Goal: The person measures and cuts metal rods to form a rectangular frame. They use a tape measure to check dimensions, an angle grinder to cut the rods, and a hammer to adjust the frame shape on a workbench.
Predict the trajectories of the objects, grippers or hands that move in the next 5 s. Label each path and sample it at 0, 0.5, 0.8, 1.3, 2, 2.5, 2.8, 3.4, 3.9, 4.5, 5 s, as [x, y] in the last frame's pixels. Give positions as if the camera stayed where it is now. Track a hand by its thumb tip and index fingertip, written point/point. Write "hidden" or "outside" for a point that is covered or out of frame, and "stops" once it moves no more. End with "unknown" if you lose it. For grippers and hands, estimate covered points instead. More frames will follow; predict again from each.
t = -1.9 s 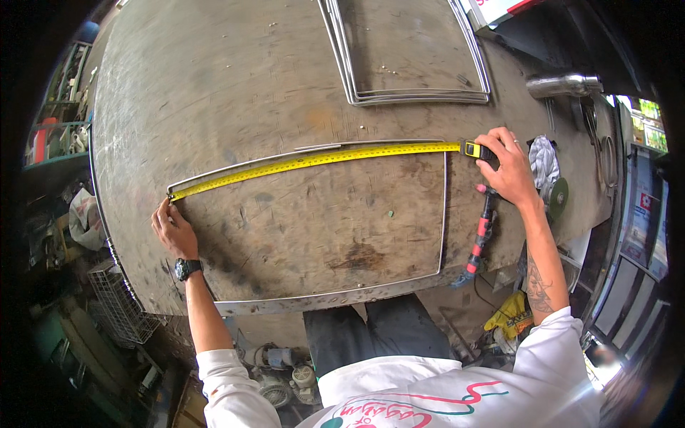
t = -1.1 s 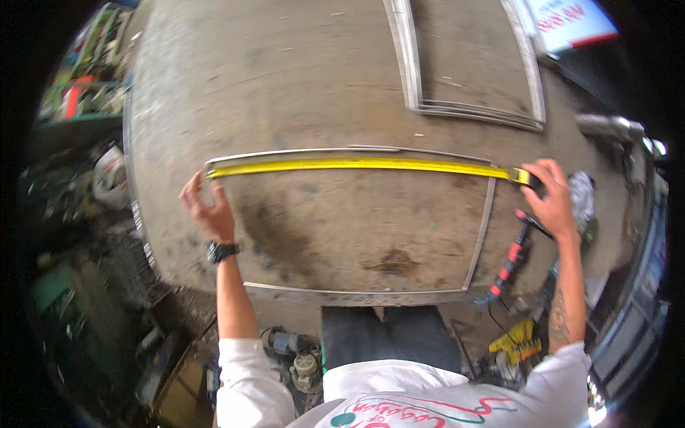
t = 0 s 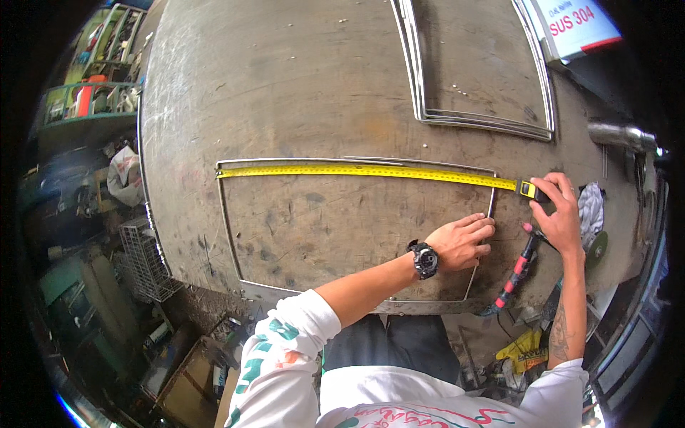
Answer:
yellow and black tape measure: [532, 190] [533, 189] [532, 189] [531, 189] [522, 209] [522, 209] [521, 192] [522, 201] [514, 206] [518, 201] [499, 354]
rectangular bent metal rod frame: [356, 230] [352, 232] [351, 226] [352, 226] [347, 221] [347, 221] [347, 221] [347, 221] [344, 216] [286, 237] [53, 245]
left hand: [475, 264]/[486, 248] [475, 264]/[484, 246] [476, 264]/[485, 244] [476, 262]/[487, 245] [403, 307]/[411, 288] [271, 282]/[269, 270] [233, 264]/[227, 254] [259, 279]/[255, 277] [259, 260]/[258, 266] [183, 250]/[188, 246] unknown
right hand: [537, 205]/[536, 181] [539, 204]/[538, 179] [539, 204]/[538, 179] [533, 203]/[532, 176] [508, 253]/[534, 230] [485, 235]/[522, 227] [505, 194]/[535, 170] [514, 185]/[528, 190] [507, 190]/[516, 192] [504, 191]/[537, 182] unknown

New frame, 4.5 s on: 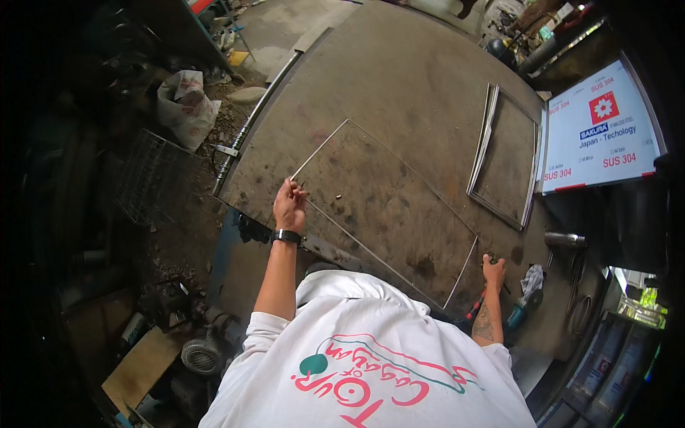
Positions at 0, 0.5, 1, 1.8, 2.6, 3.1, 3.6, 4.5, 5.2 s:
rectangular bent metal rod frame: [385, 212] [432, 118] [447, 124] [457, 147] [449, 158] [453, 112] [465, 101] [449, 102] [435, 110]
left hand: [283, 179]/[289, 179] [330, 11]/[355, 6] outside [609, 70]/[590, 54] unknown
right hand: [484, 254]/[504, 258] [580, 110]/[602, 87] [586, 52]/[585, 58] [666, 194]/[621, 190] [669, 224]/[641, 226] [664, 225]/[645, 161] [663, 168]/[647, 133] unknown

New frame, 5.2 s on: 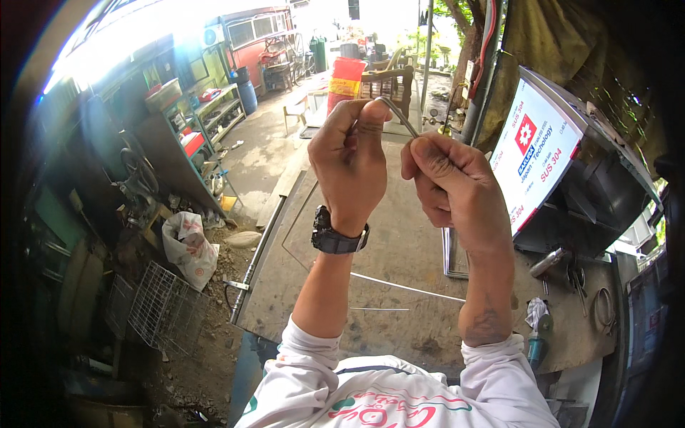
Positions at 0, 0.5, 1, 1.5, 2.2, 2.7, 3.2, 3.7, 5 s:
rectangular bent metal rod frame: [380, 219] [373, 195] [391, 184] [392, 206] [388, 219] [356, 252] [332, 294] [338, 295] [327, 289]
left hand: [378, 101]/[380, 117] [353, 86]/[359, 86] [282, 92]/[298, 95] [291, 111]/[309, 117] [287, 131]/[297, 142] [287, 160]/[298, 166] [274, 230]/[275, 232] [292, 282]/[285, 279] [426, 288]/[412, 294]
right hand: [415, 136]/[407, 175] [440, 149]/[413, 166] [495, 135]/[472, 126] [485, 160]/[468, 151] [466, 189]/[460, 168] [422, 228]/[419, 212] [415, 340]/[414, 338] [376, 294]/[380, 291] [450, 269]/[444, 275]

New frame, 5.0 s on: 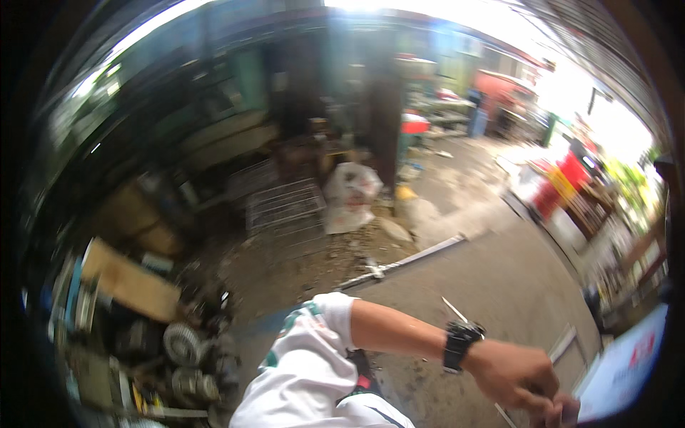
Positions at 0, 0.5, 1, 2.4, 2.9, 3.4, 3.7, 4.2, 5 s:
rectangular bent metal rod frame: [482, 358] hidden hidden [410, 381] [410, 377] [407, 367] [409, 359] [414, 345] [415, 344]
left hand: [542, 412]/[525, 408] outside outside [461, 361]/[454, 373] [441, 337]/[439, 357] [426, 322]/[442, 319] [418, 314]/[436, 304] [414, 303]/[430, 297] [415, 303]/[431, 298]
right hand: [550, 411]/[539, 411] outside outside [531, 363]/[537, 355] [539, 364]/[542, 357] [533, 374]/[535, 365] [537, 375]/[540, 364] [542, 377]/[540, 367] [543, 376]/[544, 367]

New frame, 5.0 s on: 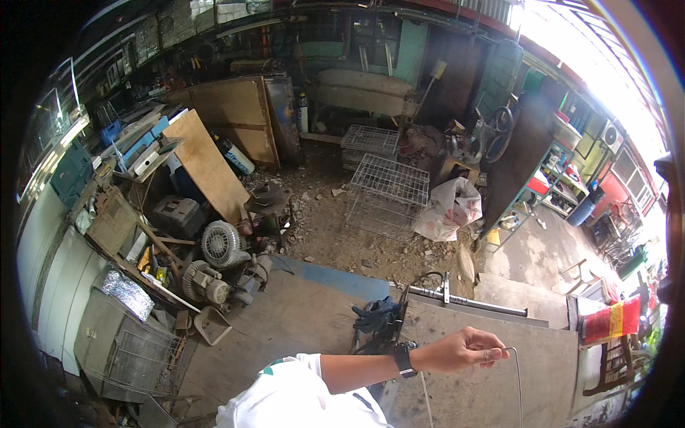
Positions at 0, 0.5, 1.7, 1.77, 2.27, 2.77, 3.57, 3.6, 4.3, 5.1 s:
rectangular bent metal rod frame: [471, 388] [473, 392] [478, 403] [478, 403] [477, 403] [478, 403] outside outside outside outside
left hand: [498, 356]/[506, 358] [500, 360]/[509, 362] [506, 372]/[514, 374] [506, 372]/[513, 374] [504, 372]/[512, 374] [504, 373]/[511, 376] outside outside unknown

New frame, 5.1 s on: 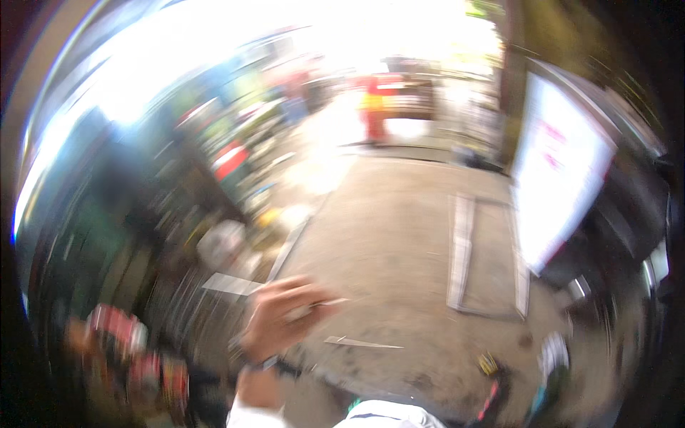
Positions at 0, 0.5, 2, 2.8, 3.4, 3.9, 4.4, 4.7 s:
rectangular bent metal rod frame: [300, 316] [215, 316] [235, 268] [274, 194] [286, 231] [295, 253] [291, 266] [285, 268]
left hand: [327, 307]/[328, 298] [248, 314]/[244, 310] [240, 232]/[240, 232] [252, 174]/[245, 174] [252, 189]/[260, 202] [258, 213]/[261, 235] [258, 212]/[258, 235] [247, 202]/[255, 220]
right hand: [602, 389]/[601, 388] [473, 358]/[459, 363] [274, 211]/[280, 229] [332, 126]/[322, 147] [365, 200]/[365, 226] [366, 241]/[370, 263] [364, 257]/[366, 278] [355, 257]/[357, 281]

